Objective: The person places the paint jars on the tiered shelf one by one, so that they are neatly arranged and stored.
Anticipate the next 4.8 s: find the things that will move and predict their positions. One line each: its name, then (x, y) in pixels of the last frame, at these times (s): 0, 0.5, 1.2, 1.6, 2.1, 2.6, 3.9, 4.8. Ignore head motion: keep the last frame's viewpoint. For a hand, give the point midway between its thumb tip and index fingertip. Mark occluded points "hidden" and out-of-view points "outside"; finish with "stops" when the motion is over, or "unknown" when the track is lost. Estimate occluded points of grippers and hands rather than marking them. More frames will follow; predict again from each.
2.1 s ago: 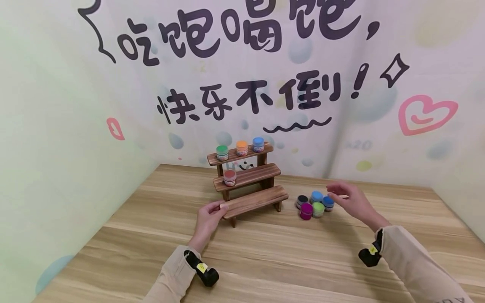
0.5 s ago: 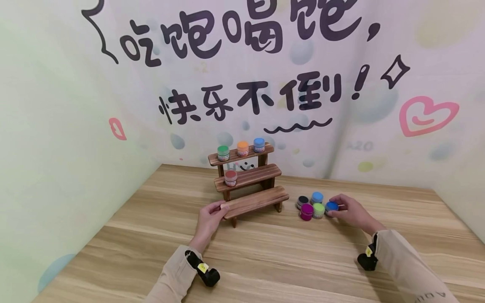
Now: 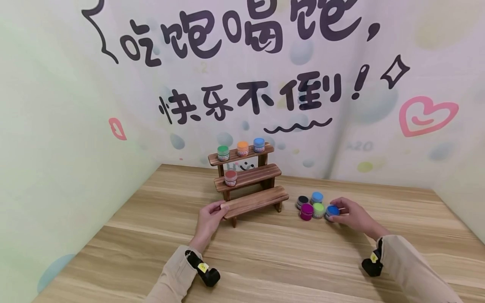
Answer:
dark blue paint jar: (332, 213) (334, 213) (321, 203) (297, 196) (270, 178) (253, 172) stops
right hand: (328, 210) (329, 211) (316, 201) (293, 194) (266, 177) (249, 170) (247, 171) (264, 168)

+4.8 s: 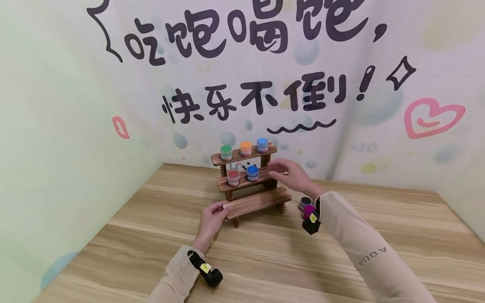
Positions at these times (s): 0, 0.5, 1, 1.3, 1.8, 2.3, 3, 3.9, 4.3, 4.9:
lime green paint jar: (321, 213) (321, 213) (321, 213) (321, 213) (321, 212) (322, 214) (322, 216) (314, 189) (293, 177) (271, 169)
right hand: (268, 169) (299, 183) (319, 200) (318, 204) (318, 208) (318, 212) (318, 214) (310, 188) (289, 176) (268, 166)

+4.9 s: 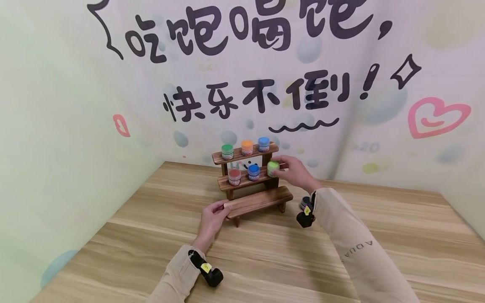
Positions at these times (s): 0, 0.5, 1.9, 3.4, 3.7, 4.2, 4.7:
right hand: (270, 166) (269, 166) (281, 163) (325, 192) (321, 194) (319, 195) (321, 198)

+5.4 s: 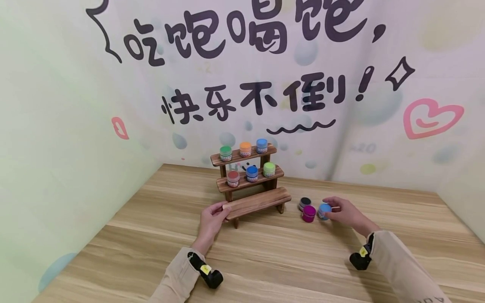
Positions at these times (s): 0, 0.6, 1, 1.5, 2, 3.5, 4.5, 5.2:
light blue paint jar: (324, 211) (326, 208) (320, 202) (285, 210) (254, 205) (240, 205) stops
right hand: (322, 208) (323, 204) (317, 200) (282, 209) (252, 203) (243, 203) (302, 204) (309, 209)

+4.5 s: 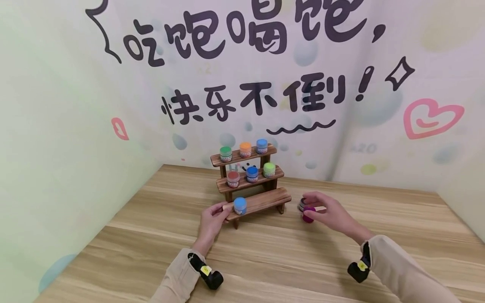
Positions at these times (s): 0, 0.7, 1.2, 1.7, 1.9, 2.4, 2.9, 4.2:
magenta paint jar: (308, 215) (309, 214) (310, 214) (317, 215) (317, 215) (315, 210) (290, 209) (258, 199)
right hand: (302, 204) (309, 209) (308, 211) (313, 211) (313, 212) (311, 208) (287, 207) (256, 198)

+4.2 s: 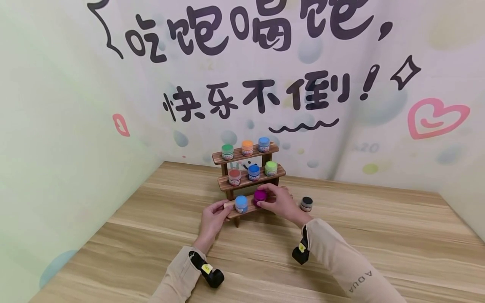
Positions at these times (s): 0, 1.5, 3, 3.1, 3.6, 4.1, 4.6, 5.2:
black paint jar: (306, 204) (306, 204) (306, 204) (306, 204) (307, 205) (309, 205) (306, 202) (289, 198)
right hand: (257, 196) (294, 197) (304, 202) (304, 202) (305, 203) (307, 202) (304, 200) (285, 196)

